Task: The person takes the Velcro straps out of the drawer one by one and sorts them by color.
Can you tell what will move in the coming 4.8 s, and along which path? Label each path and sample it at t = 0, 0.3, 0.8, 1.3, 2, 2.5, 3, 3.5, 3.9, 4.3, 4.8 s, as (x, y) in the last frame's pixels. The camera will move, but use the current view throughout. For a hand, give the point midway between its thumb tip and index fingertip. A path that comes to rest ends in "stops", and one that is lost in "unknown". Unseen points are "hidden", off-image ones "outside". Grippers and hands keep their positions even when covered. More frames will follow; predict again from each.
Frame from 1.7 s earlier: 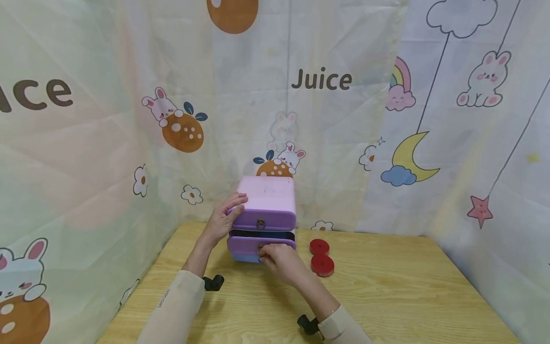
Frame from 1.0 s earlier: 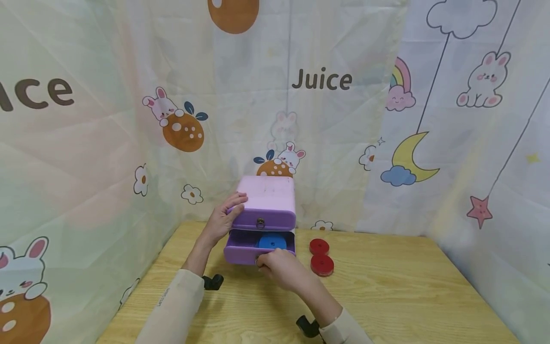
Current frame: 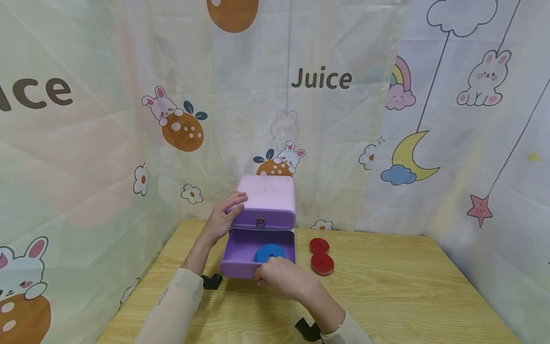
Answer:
blue Velcro strap roll: (271, 253) (271, 255) (268, 257) (268, 257) (268, 257) (269, 257) (270, 257) (272, 254) (273, 254) (276, 252) (286, 246)
right hand: (260, 288) (261, 292) (258, 285) (267, 252) (270, 255) (273, 264) (273, 265) (274, 263) (276, 263) (278, 262) (288, 254)

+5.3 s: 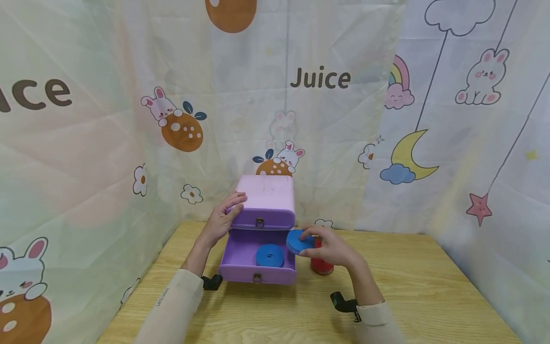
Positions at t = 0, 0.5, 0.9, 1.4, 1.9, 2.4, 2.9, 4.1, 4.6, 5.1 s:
blue Velcro strap roll: (300, 242) (311, 237) (318, 230) (327, 231) (338, 236) (341, 240) (341, 244) stops
right hand: (302, 250) (312, 243) (317, 236) (328, 234) (339, 240) (342, 243) (342, 247) (335, 227) (317, 218) (300, 218)

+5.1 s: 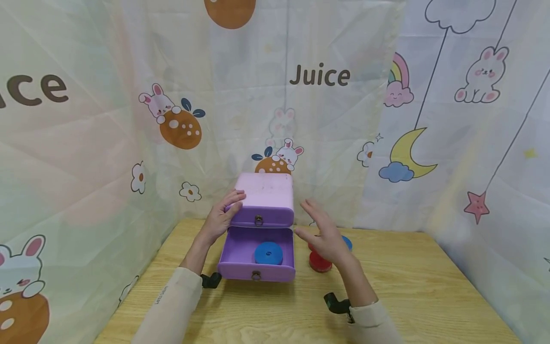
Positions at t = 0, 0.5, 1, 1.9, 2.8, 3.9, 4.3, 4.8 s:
blue Velcro strap roll: (268, 253) (268, 253) (268, 253) (269, 254) (270, 254) (276, 244) (281, 242) (298, 238)
right hand: (299, 217) (282, 228) (272, 240) (270, 258) (273, 263) (279, 252) (286, 250) (302, 246)

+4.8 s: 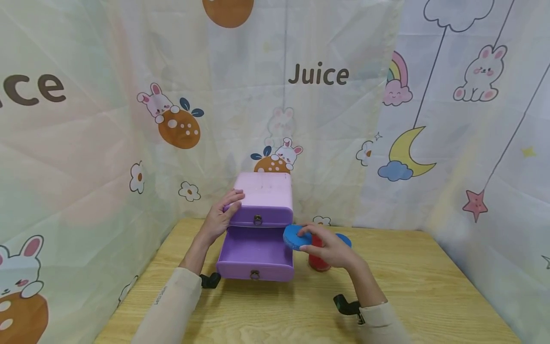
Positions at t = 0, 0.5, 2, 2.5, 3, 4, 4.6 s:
blue Velcro strap roll: (297, 237) (318, 235) (345, 257) (346, 261) stops
right hand: (301, 245) (321, 242) (348, 265) (349, 267) (344, 258) (272, 279) (259, 297)

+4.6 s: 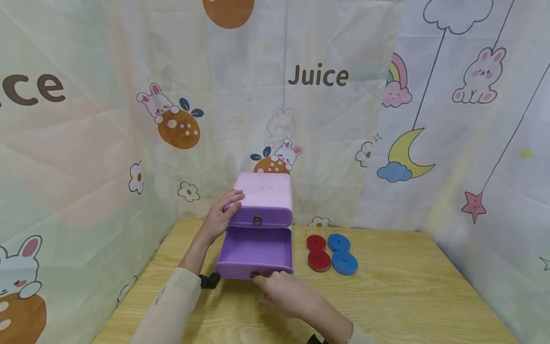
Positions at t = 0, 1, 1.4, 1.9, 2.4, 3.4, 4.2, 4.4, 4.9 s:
purple plastic drawer: (255, 254) (256, 251) (257, 246) (258, 241) (258, 238) (259, 233) stops
right hand: (258, 297) (254, 273) (257, 262) (258, 253) (260, 247) (261, 240) (263, 244) (262, 246) (258, 266)

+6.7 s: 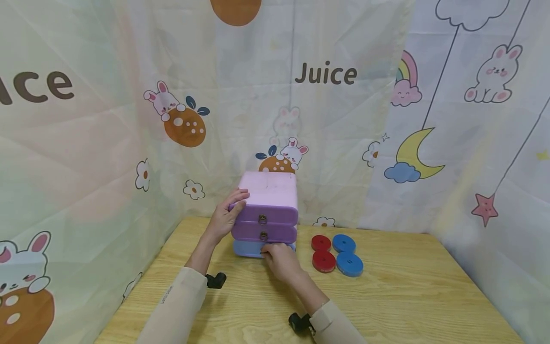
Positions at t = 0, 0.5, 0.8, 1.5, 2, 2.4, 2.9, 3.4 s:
light blue plastic drawer: (261, 250) (261, 250) (262, 250) (262, 254) (261, 257) (261, 260) (261, 263) (260, 267)
right hand: (264, 257) (265, 260) (265, 260) (263, 269) (264, 276) (263, 284) (262, 294) (262, 306)

